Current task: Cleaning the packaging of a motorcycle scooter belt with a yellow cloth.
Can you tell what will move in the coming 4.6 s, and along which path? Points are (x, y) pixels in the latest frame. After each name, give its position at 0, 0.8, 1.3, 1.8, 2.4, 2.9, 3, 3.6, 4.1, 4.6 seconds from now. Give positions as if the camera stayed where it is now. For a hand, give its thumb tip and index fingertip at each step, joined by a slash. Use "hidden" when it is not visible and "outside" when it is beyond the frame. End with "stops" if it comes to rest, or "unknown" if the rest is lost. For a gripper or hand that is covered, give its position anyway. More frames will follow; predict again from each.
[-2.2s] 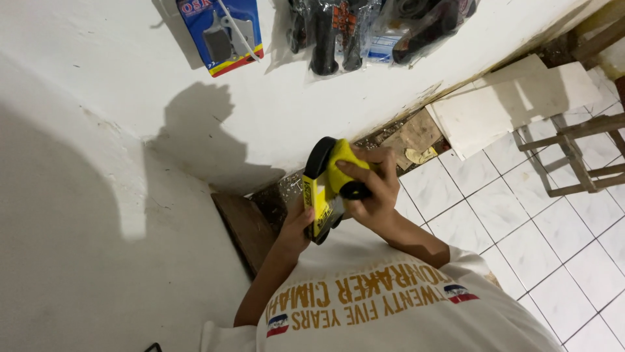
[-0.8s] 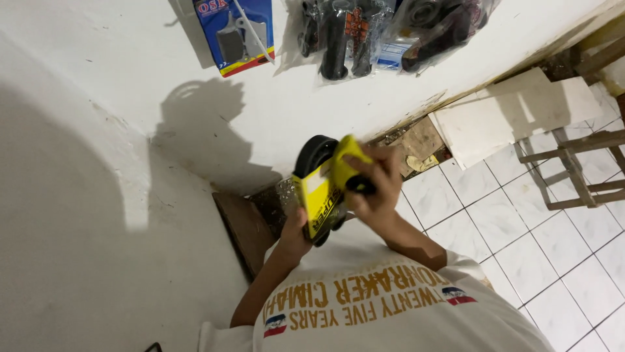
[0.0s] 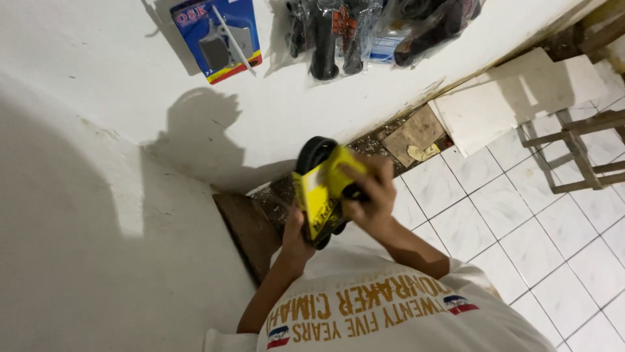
scooter belt in yellow and black sleeve: (318, 195) (307, 179) (304, 179) (302, 175) (282, 173) (295, 176) (303, 182) (295, 176) (294, 175) (290, 177)
yellow cloth with black edge: (346, 174) (310, 223) (320, 223) (321, 222) (296, 224) (314, 209) (340, 183) (320, 235) (349, 196) (339, 220)
left hand: (298, 212)/(318, 183) (326, 223)/(310, 193) (285, 207)/(308, 191) (276, 203)/(303, 189) (258, 208)/(274, 182) (274, 214)/(290, 186) (285, 218)/(301, 187) (292, 213)/(289, 187) (295, 217)/(296, 186) (296, 219)/(293, 186)
right hand: (340, 198)/(338, 175) (312, 217)/(308, 213) (322, 231)/(315, 219) (331, 232)/(323, 212) (307, 231)/(297, 215) (318, 226)/(309, 207) (335, 205)/(332, 181) (334, 252)/(318, 227) (349, 214)/(341, 191) (346, 230)/(334, 210)

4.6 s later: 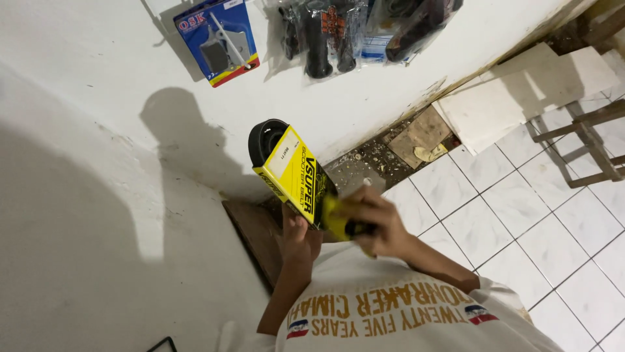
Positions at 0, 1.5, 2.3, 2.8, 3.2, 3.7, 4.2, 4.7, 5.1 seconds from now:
scooter belt in yellow and black sleeve: (294, 178) (301, 173) (289, 172) (292, 170) (299, 172) (305, 171) (309, 175) (312, 173) (311, 179)
yellow cloth with black edge: (344, 218) (347, 207) (334, 215) (328, 236) (330, 221) (328, 228) (328, 223) (314, 226) (318, 209)
left hand: (301, 219)/(297, 187) (300, 216)/(302, 182) (298, 215)/(295, 182) (299, 211)/(296, 186) (302, 215)/(299, 186) (303, 211)/(298, 188) (299, 213)/(304, 188) (307, 218)/(311, 201) (287, 214)/(310, 193)
right hand: (351, 228)/(338, 209) (352, 221)/(343, 197) (343, 226)/(331, 203) (340, 241)/(326, 222) (333, 233)/(327, 209) (335, 244)/(325, 214) (329, 240)/(324, 215) (317, 238)/(314, 214) (321, 226)/(317, 198)

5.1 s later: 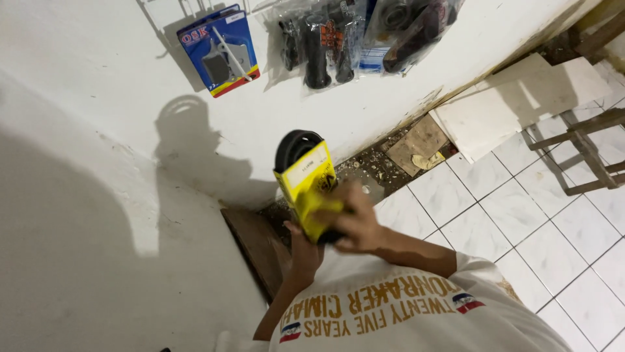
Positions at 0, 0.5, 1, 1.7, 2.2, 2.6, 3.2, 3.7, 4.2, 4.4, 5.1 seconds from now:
scooter belt in yellow and black sleeve: (310, 186) (313, 186) (319, 188) (323, 196) (328, 195) (330, 196) (336, 197) (337, 197) (337, 194) (327, 181) (334, 183)
yellow cloth with black edge: (319, 215) (321, 211) (324, 202) (347, 163) (355, 156) (353, 156) (370, 161) (370, 160) (360, 157) (315, 204) (323, 208)
left hand: (286, 221)/(309, 200) (306, 219)/(316, 204) (305, 219)/(320, 208) (312, 224)/(322, 217) (308, 221)/(325, 209) (312, 222)/(328, 211) (322, 223)/(333, 219) (328, 224)/(335, 216) (331, 225)/(332, 213) (331, 226)/(325, 208) (310, 223)/(319, 209)
right hand: (322, 232)/(318, 204) (322, 232)/(323, 206) (329, 228)/(326, 199) (344, 191)/(343, 160) (355, 188)/(352, 152) (347, 191)/(345, 161) (365, 180)/(371, 152) (368, 172)/(371, 152) (356, 172)/(363, 147) (312, 224)/(311, 203) (316, 227)/(317, 207)

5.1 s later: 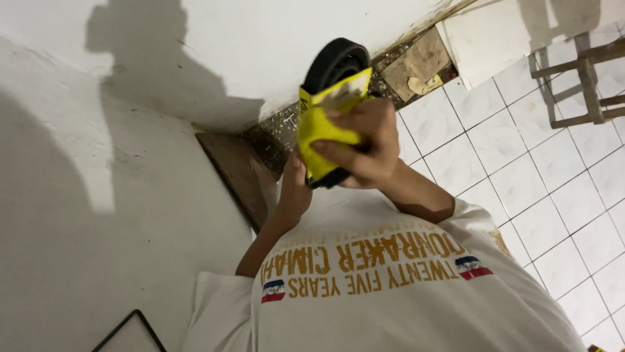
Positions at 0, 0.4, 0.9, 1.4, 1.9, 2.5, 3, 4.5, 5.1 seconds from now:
scooter belt in yellow and black sleeve: (334, 110) (321, 103) (322, 109) (329, 113) (333, 108) (327, 122) stops
yellow cloth with black edge: (325, 146) (317, 151) (309, 151) (317, 161) (330, 146) (357, 107) (371, 88) (379, 94) (384, 94)
left hand: (304, 157)/(314, 140) (298, 154)/(310, 137) (300, 152)/(319, 139) (322, 166)/(314, 142) (317, 153)/(326, 139) (319, 159)/(319, 153) (303, 153)/(324, 147) stops
right hand: (315, 168)/(319, 145) (322, 167)/(317, 125) (298, 169)/(301, 148) (306, 176)/(306, 161) (325, 162)/(318, 142) (351, 165)/(343, 120) (362, 143)/(359, 93) (374, 116)/(379, 79) (377, 108)/(386, 80)

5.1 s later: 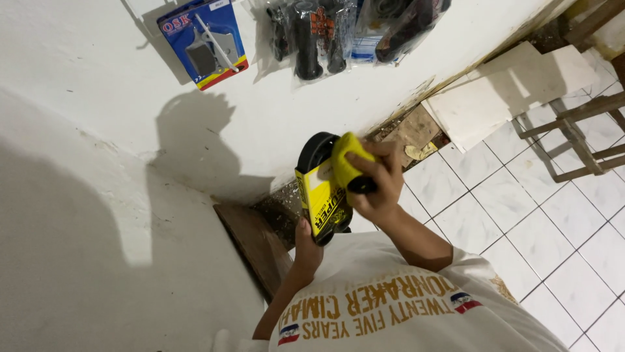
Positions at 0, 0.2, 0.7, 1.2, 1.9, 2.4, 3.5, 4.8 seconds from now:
scooter belt in yellow and black sleeve: (322, 191) (329, 188) (326, 188) (322, 184) (329, 185) (319, 183) (312, 182) (337, 194)
yellow cloth with black edge: (353, 164) (327, 197) (328, 198) (332, 198) (328, 194) (338, 184) (349, 187) (381, 158)
left hand: (303, 218)/(323, 211) (310, 220)/(320, 204) (305, 218)/(323, 208) (302, 215)/(320, 203) (307, 215)/(320, 201) (303, 216)/(318, 203) (332, 218)/(306, 187) (335, 235)/(331, 203)
right hand: (349, 175)/(352, 154) (317, 215)/(321, 192) (324, 215)/(329, 191) (333, 213)/(338, 185) (322, 209)/(324, 191) (339, 200)/(344, 171) (356, 214)/(347, 180) (396, 175)/(378, 145)

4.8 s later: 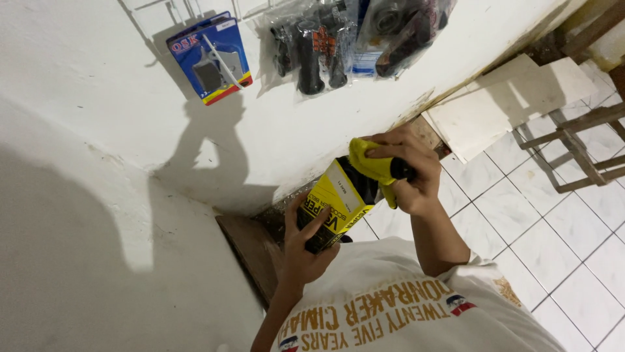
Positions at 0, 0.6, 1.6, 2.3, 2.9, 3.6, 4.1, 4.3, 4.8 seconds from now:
scooter belt in yellow and black sleeve: (335, 199) (329, 197) (324, 197) (317, 194) (315, 192) (308, 186) stops
yellow cloth with black edge: (377, 164) (366, 166) (354, 167) (337, 183) (335, 177) (318, 233) (313, 237) (316, 249) (316, 225)
left hand: (334, 241)/(329, 208) (338, 236)/(323, 201) (347, 245)/(317, 198) (337, 242)/(309, 196) (336, 242)/(307, 192) (317, 220)/(293, 189) (309, 212)/(291, 189) (308, 210)/(294, 187) (312, 216)/(295, 188)
right hand: (392, 180)/(374, 152) (378, 185)/(366, 156) (358, 186)/(353, 158) (342, 217)/(330, 184) (335, 193)/(332, 169) (325, 243)/(311, 232) (319, 248)/(306, 237) (321, 265)/(308, 246) (320, 252)/(308, 230)

